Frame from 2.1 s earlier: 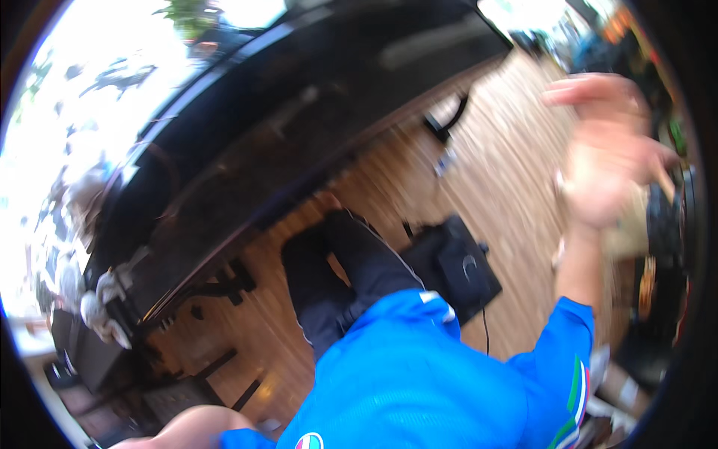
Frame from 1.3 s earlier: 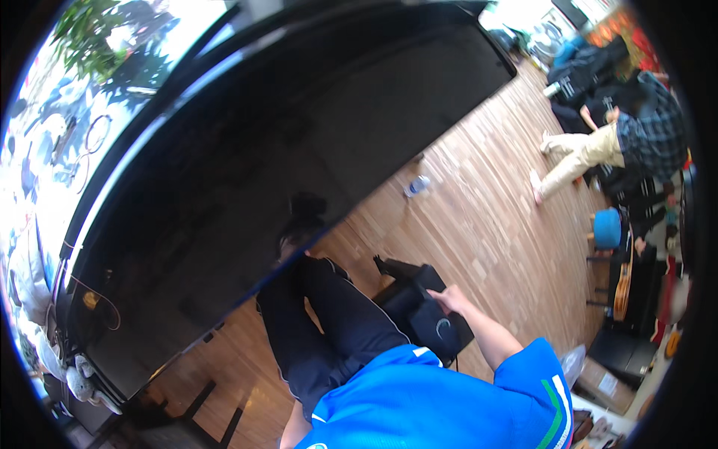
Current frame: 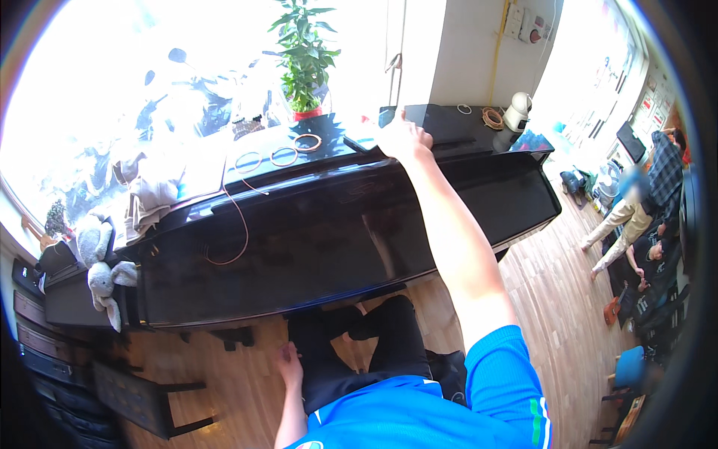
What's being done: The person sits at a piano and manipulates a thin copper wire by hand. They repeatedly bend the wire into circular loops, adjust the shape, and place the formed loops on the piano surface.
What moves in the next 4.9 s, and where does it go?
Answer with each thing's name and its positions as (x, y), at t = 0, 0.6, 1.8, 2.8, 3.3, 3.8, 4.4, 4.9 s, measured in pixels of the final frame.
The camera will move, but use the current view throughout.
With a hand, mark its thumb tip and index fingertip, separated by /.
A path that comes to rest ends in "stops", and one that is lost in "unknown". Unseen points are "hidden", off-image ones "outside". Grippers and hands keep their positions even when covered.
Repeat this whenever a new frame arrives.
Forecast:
dark flat tablet: (366, 134) (378, 121) (484, 134) stops
thin copper wire: (243, 222) (243, 222) (243, 222) (243, 222) (243, 218) (238, 210) (207, 256) (292, 340)
left hand: (291, 345)/(291, 345) (303, 351)/(296, 347) (301, 349)/(292, 346) (325, 348)/(319, 343) (222, 174)/(214, 178) (196, 156)/(199, 149) (171, 211)/(167, 192) (283, 364)/(290, 353)
right hand: (365, 121)/(411, 103) (350, 117)/(397, 100) (488, 151)/(497, 126) (484, 126)/(489, 122) (384, 231)/(384, 231) (384, 234)/(385, 233) (385, 233)/(388, 229) (299, 330)/(288, 327)

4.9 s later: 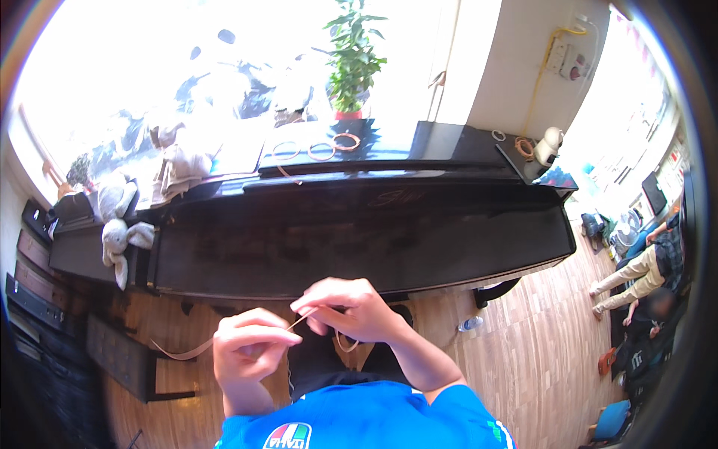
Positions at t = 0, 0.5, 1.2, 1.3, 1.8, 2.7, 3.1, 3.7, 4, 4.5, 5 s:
thin copper wire: (298, 322) (346, 319) (380, 254) (360, 251) (389, 288) (373, 334) (391, 317) (400, 324) (389, 334) (377, 344) (380, 247)
left hand: (284, 344)/(294, 334) (239, 324)/(242, 326) (300, 326)/(302, 314) (331, 296)/(335, 277) (376, 286)/(379, 281) (367, 328)/(371, 324) (377, 327)/(383, 321) (357, 318)/(364, 318) (382, 340)/(388, 335) (365, 327)/(370, 326) (365, 253)/(376, 260)
right hand: (308, 314)/(298, 309) (446, 301)/(441, 305) (419, 261)/(417, 271) (403, 267)/(402, 275) (416, 291)/(421, 313) (396, 337)/(385, 354) (415, 304)/(401, 292) (433, 322)/(427, 339) (400, 308)/(388, 299) (394, 344)/(386, 359) (400, 239)/(386, 250)

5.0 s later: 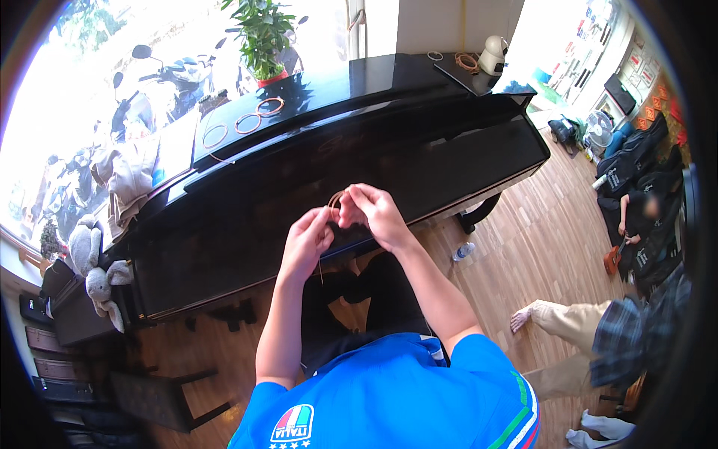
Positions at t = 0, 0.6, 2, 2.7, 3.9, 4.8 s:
thin copper wire: (338, 201) (334, 214) (318, 203) stops
left hand: (324, 211)/(337, 216) (318, 200)/(317, 197) (307, 190)/(315, 200) (299, 191)/(308, 201) (306, 192)/(315, 201) (307, 191)/(316, 200)
right hand: (354, 186)/(343, 202) (328, 195)/(323, 204) (323, 205)/(323, 202) (331, 190)/(319, 197) (333, 217)/(320, 211) (334, 194)/(327, 186)

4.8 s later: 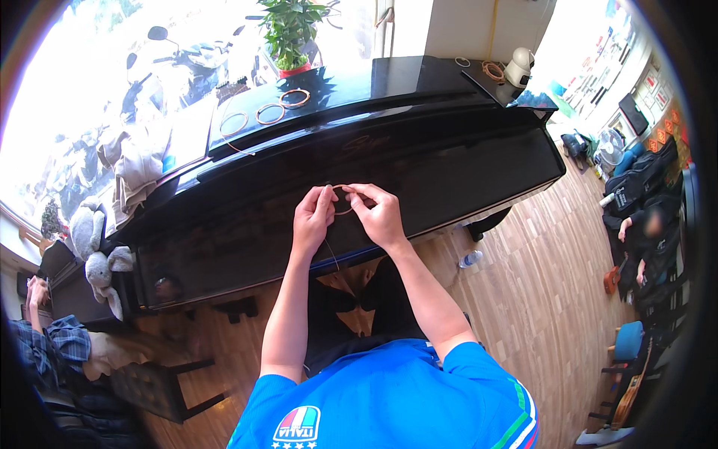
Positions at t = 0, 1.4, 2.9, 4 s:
thin copper wire: (341, 199) (320, 186) (346, 208) (354, 209)
left hand: (327, 189)/(335, 199) (298, 180)/(312, 185) (340, 192)/(344, 202) (347, 195)/(350, 205)
right hand: (355, 194)/(348, 185) (347, 228)/(340, 224) (357, 200)/(351, 193) (359, 200)/(356, 190)

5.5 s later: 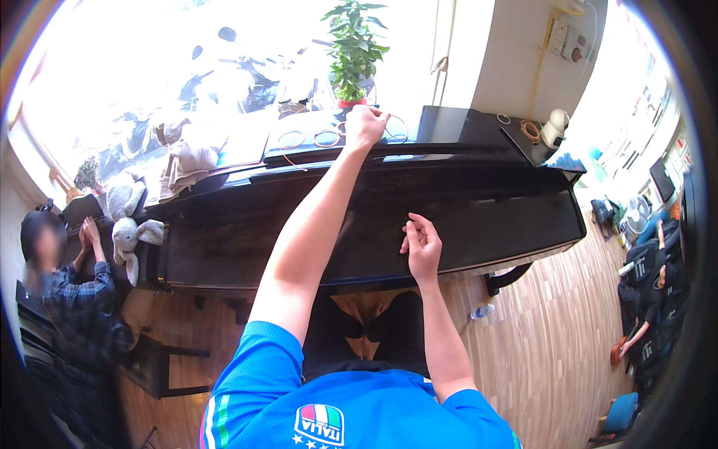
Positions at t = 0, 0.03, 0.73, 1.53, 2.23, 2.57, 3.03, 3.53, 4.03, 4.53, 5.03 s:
thin copper wire: (291, 139) (291, 139) (286, 141) (307, 254) (367, 229) (370, 223) (369, 231) (369, 241) (374, 234) (368, 232) (368, 230)
left hand: (389, 116)/(381, 119) (391, 116)/(382, 120) (278, 131)/(264, 130) (312, 241)/(313, 241) (352, 231)/(355, 223) (354, 223)/(358, 222) (353, 229)/(359, 225) (358, 242)/(360, 229) (364, 239)/(372, 234) (353, 229)/(364, 229) (353, 231)/(364, 228)
right hand: (409, 223)/(407, 215) (410, 223)/(408, 216) (409, 224)/(405, 218) (342, 289)/(338, 252) (390, 228)/(382, 225) (395, 223)/(385, 219) (392, 230)/(381, 225) (383, 238)/(378, 237) (396, 230)/(386, 235) (383, 250)/(378, 244) (390, 241)/(377, 231)

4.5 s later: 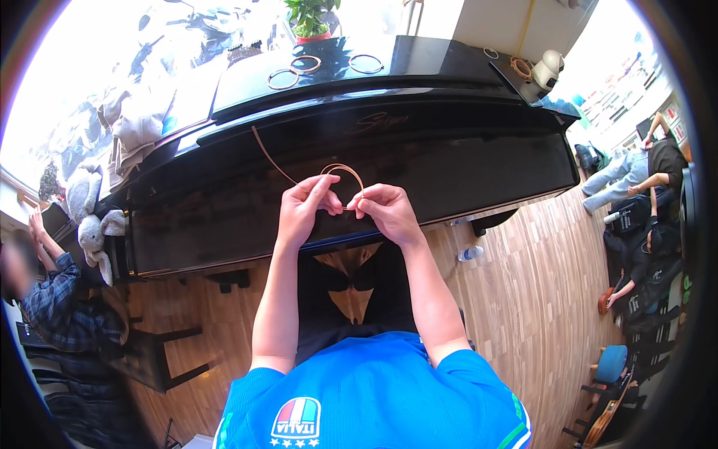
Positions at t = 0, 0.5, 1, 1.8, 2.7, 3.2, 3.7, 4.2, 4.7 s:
thin copper wire: (342, 183) (343, 181) (350, 183) (346, 183) (372, 176) (368, 206) (346, 220) (336, 269) (371, 239)
left hand: (325, 180)/(338, 179) (324, 182)/(337, 178) (332, 186)/(344, 182) (317, 180)/(327, 172) (309, 189)/(332, 188) (273, 241)/(295, 245) (212, 268)/(215, 285) (331, 266)/(332, 285) (359, 248)/(361, 235)
right hand: (362, 202)/(356, 196) (370, 191)/(353, 180) (358, 188)/(352, 183) (381, 184)/(368, 175) (422, 190)/(412, 187) (434, 184)/(426, 180) (451, 199)/(445, 197) (337, 298)/(340, 276) (377, 232)/(383, 227)

